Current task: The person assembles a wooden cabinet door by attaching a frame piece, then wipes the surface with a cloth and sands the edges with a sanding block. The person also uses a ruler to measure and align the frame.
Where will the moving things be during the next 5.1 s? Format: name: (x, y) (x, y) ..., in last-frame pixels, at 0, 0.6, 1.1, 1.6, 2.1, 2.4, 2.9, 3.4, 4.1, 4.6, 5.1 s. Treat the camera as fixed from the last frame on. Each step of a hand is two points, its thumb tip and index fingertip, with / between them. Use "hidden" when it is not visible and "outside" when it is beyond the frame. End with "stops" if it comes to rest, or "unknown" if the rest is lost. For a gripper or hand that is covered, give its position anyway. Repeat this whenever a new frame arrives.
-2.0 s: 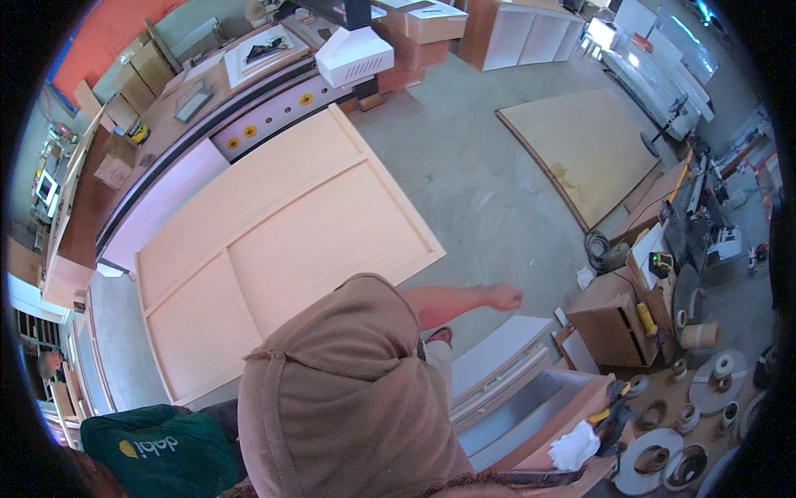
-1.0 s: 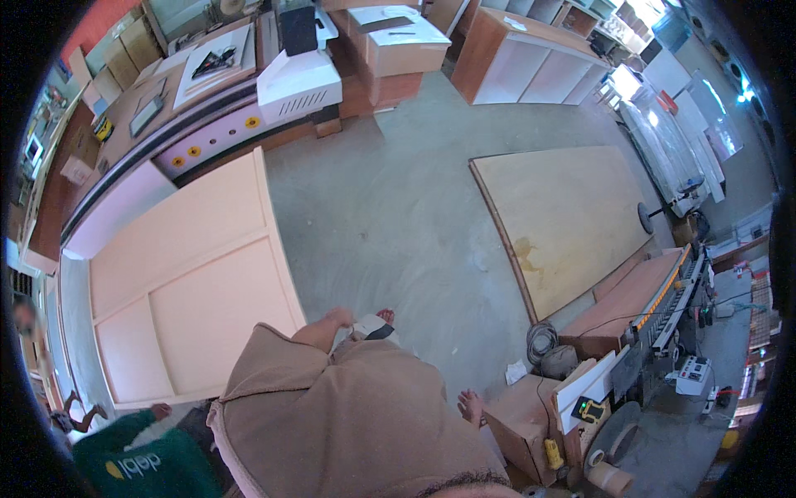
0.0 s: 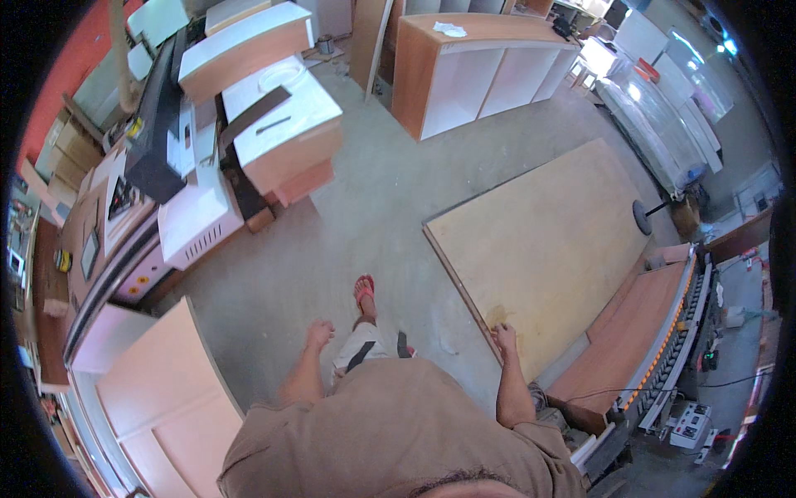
thin dark hand tool: (274, 124) (274, 124) (265, 138) (274, 138) (279, 148) (331, 101) (386, 81) (376, 71) (416, 70) (435, 100) (439, 159)
crumpled white cloth: (450, 30) (450, 30) (450, 30) (450, 30) (450, 30) (450, 30) (450, 30) (445, 34) (478, 243) (371, 268) (331, 284)
left hand: (330, 322)/(332, 324) (266, 138)/(265, 137) (284, 134)/(276, 144) (285, 149)/(269, 155) (282, 156)/(285, 156) (315, 106)/(328, 112) (377, 82)/(380, 91) (365, 69)/(368, 81) (421, 69)/(413, 76) (452, 100)/(437, 106) (451, 164)/(430, 167)
right hand: (494, 322)/(491, 325) (457, 286)/(456, 289) (476, 207)/(475, 212) (427, 133)/(426, 136) (423, 169)/(422, 171) (445, 151)/(447, 158) (431, 37)/(432, 38) (432, 41)/(434, 43) (463, 243)/(462, 254) (365, 291)/(357, 297) (329, 297)/(325, 304)

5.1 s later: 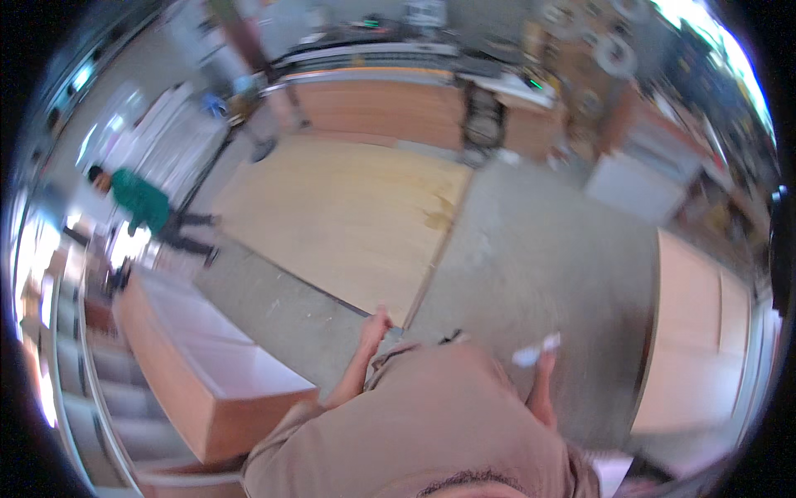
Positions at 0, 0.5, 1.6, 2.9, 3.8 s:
thin dark hand tool: (384, 319) (382, 286) hidden hidden hidden
crumpled white cloth: (535, 351) hidden (564, 318) (647, 286) (658, 279)
left hand: (383, 304)/(390, 328) (385, 277)/(392, 306) (452, 241)/(441, 267) (620, 186)/(604, 198) (627, 177)/(612, 182)
right hand: (543, 347)/(547, 347) (511, 324)/(512, 325) (567, 329)/(565, 334) (646, 301)/(642, 305) (657, 286)/(649, 292)

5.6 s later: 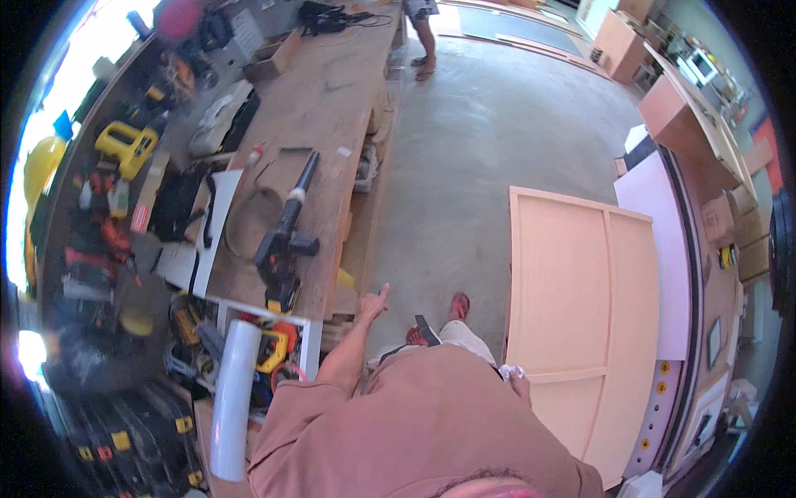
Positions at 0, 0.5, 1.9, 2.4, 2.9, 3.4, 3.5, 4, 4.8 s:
thin dark hand tool: hidden hidden (364, 74) (364, 79) (349, 78) (347, 89) (343, 74) outside hidden
crumpled white cloth: (511, 372) (526, 277) (515, 146) (475, 75) (413, 37) outside outside outside outside
left hand: (388, 288)/(383, 312) (385, 236)/(390, 261) (367, 66)/(363, 80) (363, 72)/(362, 84) (353, 77)/(349, 81) (352, 86)/(346, 92) (350, 72)/(345, 78) outside outside
right hand: (508, 373)/(510, 371) (525, 263)/(526, 266) (515, 141)/(515, 148) (469, 66)/(470, 71) (409, 27)/(412, 34) outside outside outside outside

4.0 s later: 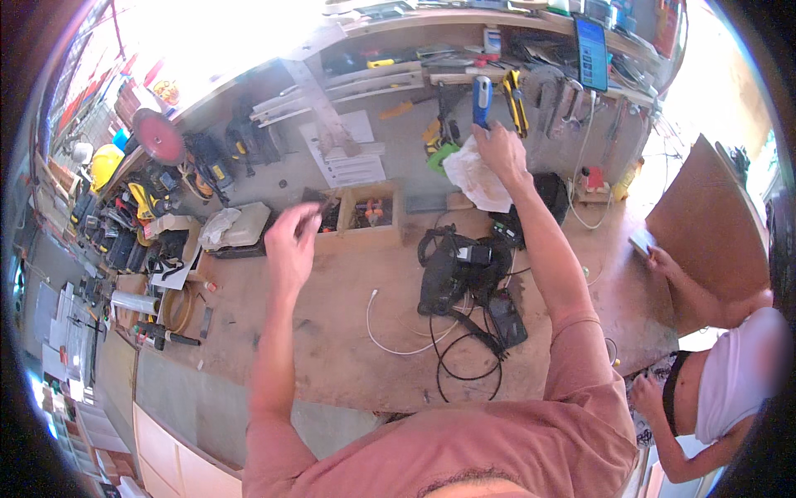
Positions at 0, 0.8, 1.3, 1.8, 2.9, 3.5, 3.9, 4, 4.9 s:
crumpled white cloth: (476, 177) (509, 225) (509, 249) (481, 192) (462, 305) (467, 379) (430, 418) (420, 415) outside
steel ruler: (480, 155) (480, 155) (484, 147) (402, 163) (353, 312) (407, 343) (407, 371) (399, 366) outside
blue-handled file: (481, 110) (545, 164) (538, 188) (493, 119) (483, 112) stops
left hand: (315, 219)/(312, 209) (478, 85)/(470, 76) (481, 122)/(476, 128) (414, 171)/(406, 170) (345, 289)/(349, 295) (414, 352)/(411, 355) (385, 391)/(382, 394) (374, 389)/(371, 392) outside
right hand: (473, 127)/(491, 131) (529, 190)/(536, 190) (522, 214)/(531, 213) (484, 149)/(499, 153) (480, 268)/(468, 279) (481, 372)/(487, 360) (439, 415)/(453, 406) (425, 408)/(439, 399) outside

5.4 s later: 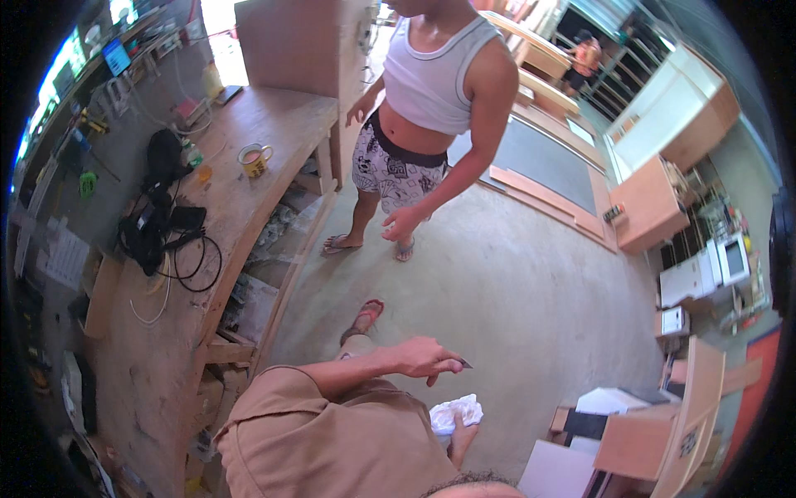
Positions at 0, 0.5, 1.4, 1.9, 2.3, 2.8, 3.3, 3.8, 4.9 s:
crumpled white cloth: (454, 415) (459, 321) (440, 288) (385, 313) (347, 316) (383, 355) (495, 410) (626, 391) (697, 401)
steel ruler: (450, 364) (494, 270) (435, 229) (341, 289) (301, 393) (475, 386) (545, 404) (655, 388) hidden
left hand: (460, 368)/(459, 366) (504, 265)/(496, 281) (427, 210)/(439, 222) (342, 286)/(346, 282) (305, 389)/(315, 386) (474, 388)/(469, 384) (537, 408)/(530, 403) (653, 397)/(649, 393) (708, 396)/(704, 391)
right hand: (455, 412)/(470, 405) (460, 310)/(465, 295) (437, 278)/(430, 274) (381, 311)/(375, 308) (332, 323)/(330, 318) (381, 369)/(376, 371) (512, 428)/(511, 426) (570, 469)/(568, 466) (689, 456)/(686, 458)

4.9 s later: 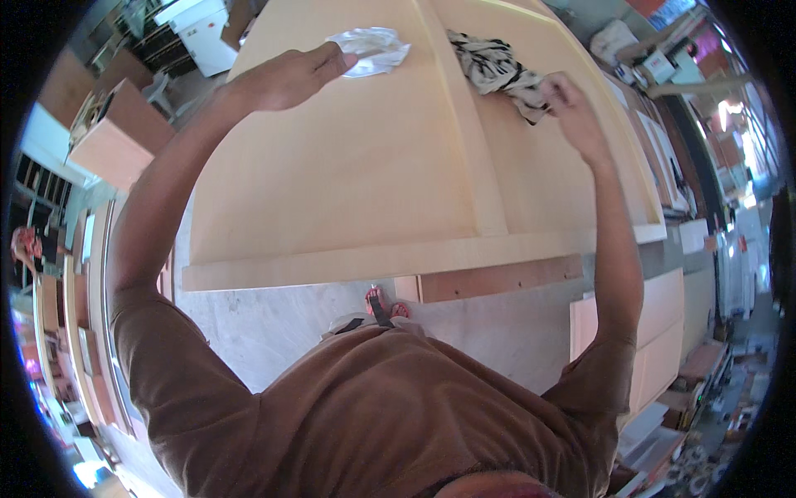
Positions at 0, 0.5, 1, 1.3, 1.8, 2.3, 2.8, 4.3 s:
steel ruler: hidden hidden hidden (226, 132) (243, 135) (175, 170) hidden (151, 118)
black-and-beige striped cloth: (500, 72) (318, 104) (177, 167) (192, 175) (226, 144) (153, 171) (187, 239) (148, 135)
left hand: (354, 59)/(336, 60) (230, 91)/(250, 52) (149, 71)/(179, 30) (223, 138)/(246, 108) (246, 144)/(254, 118) (178, 179)/(181, 161) (183, 238)/(194, 233) (174, 77)/(195, 45)
right hand: (540, 87)/(539, 89) (239, 15)/(251, 35) (136, 31)/(178, 10) (257, 165)/(270, 143) (261, 166)/(282, 166) (166, 197)/(178, 195) (196, 254)/(221, 248) (171, 182)/(194, 167)

